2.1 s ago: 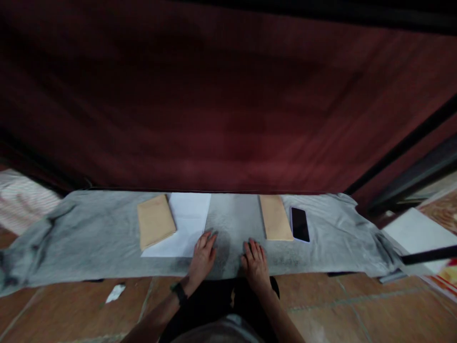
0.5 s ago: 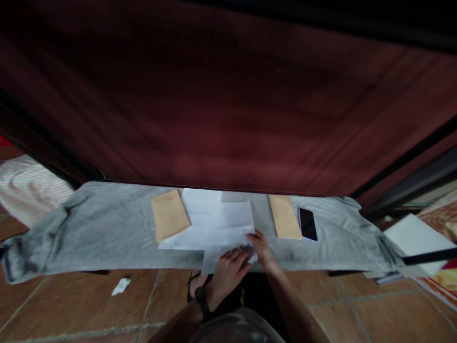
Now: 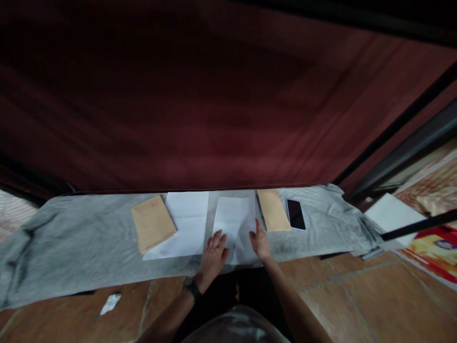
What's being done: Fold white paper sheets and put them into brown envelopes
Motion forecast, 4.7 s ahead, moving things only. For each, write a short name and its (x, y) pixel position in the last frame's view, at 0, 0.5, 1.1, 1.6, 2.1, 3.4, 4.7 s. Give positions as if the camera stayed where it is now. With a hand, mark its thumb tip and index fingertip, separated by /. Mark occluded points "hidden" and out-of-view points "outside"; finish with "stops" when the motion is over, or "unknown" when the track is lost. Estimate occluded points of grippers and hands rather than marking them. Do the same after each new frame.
left hand: (225, 249)/(225, 237) (235, 236)/(238, 224) (243, 231)/(244, 218) (229, 206)/(226, 198) (235, 233)/(235, 221) (223, 259)/(231, 255) (217, 234)/(214, 242)
right hand: (251, 232)/(253, 220) (240, 236)/(239, 224) (245, 240)/(246, 226) (245, 240)/(247, 225) (237, 218)/(237, 209) (262, 261)/(252, 249) (258, 231)/(256, 230)

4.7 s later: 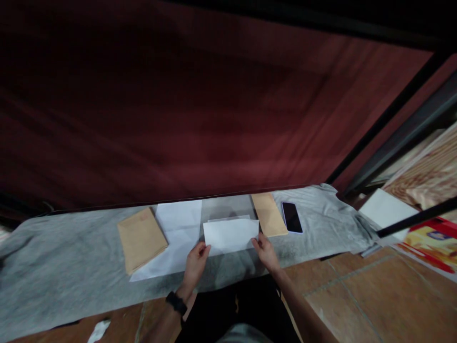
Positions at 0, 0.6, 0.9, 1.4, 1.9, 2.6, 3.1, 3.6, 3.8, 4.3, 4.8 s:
white paper sheet: (231, 235) (230, 236) (231, 236) (231, 236) (231, 235) (230, 236) (230, 237) (231, 233) (231, 216) (232, 240) (232, 241)
left hand: (210, 246)/(208, 255) (209, 244)/(210, 241) (210, 245)/(210, 235) (230, 238)/(227, 225) (227, 236)/(230, 224) (226, 234)/(220, 223) (217, 245)/(211, 232) (216, 237)/(215, 238) (213, 229)/(214, 226) (222, 267)/(233, 257) (222, 267)/(234, 256)
right hand: (254, 239)/(252, 238) (252, 240)/(253, 224) (235, 241)/(235, 228) (236, 242)/(237, 228) (230, 232)/(230, 222) (236, 240)/(238, 227) (240, 247)/(245, 233) (243, 246)/(246, 234) (254, 239)/(252, 230) (248, 249)/(245, 237) (229, 234)/(226, 225)

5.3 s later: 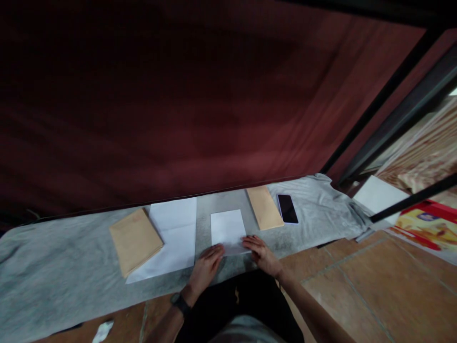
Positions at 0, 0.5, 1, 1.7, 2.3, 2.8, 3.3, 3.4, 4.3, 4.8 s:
left hand: (220, 258)/(226, 252) (233, 243)/(236, 232) (217, 256)/(221, 249) (215, 234)/(215, 237) (214, 225)/(213, 225) (214, 225)/(212, 226) (233, 231)/(231, 219) (230, 231)/(228, 219) (224, 232)/(222, 219) (227, 236)/(226, 223)
right hand: (252, 253)/(240, 244) (246, 259)/(237, 247) (244, 254)/(239, 248) (244, 231)/(243, 235) (243, 226)/(245, 220) (231, 232)/(233, 219) (235, 232)/(233, 220) (234, 232)/(233, 219) (230, 229)/(231, 217) (237, 229)/(240, 217)

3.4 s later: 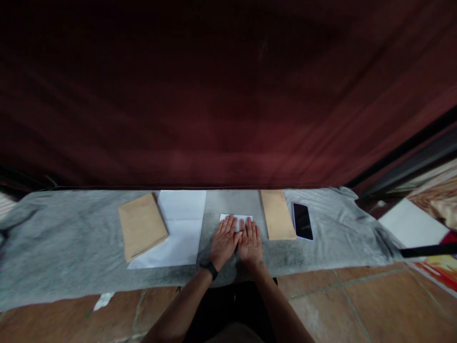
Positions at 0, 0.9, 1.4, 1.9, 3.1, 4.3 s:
left hand: (238, 234)/(237, 220) (231, 233)/(231, 219) (234, 239)/(234, 225) (225, 245)/(232, 234) unknown
right hand: (241, 236)/(242, 221) (238, 232)/(241, 219) (245, 233)/(250, 220) (247, 235)/(250, 223) (251, 237)/(247, 235) (238, 243)/(238, 229)

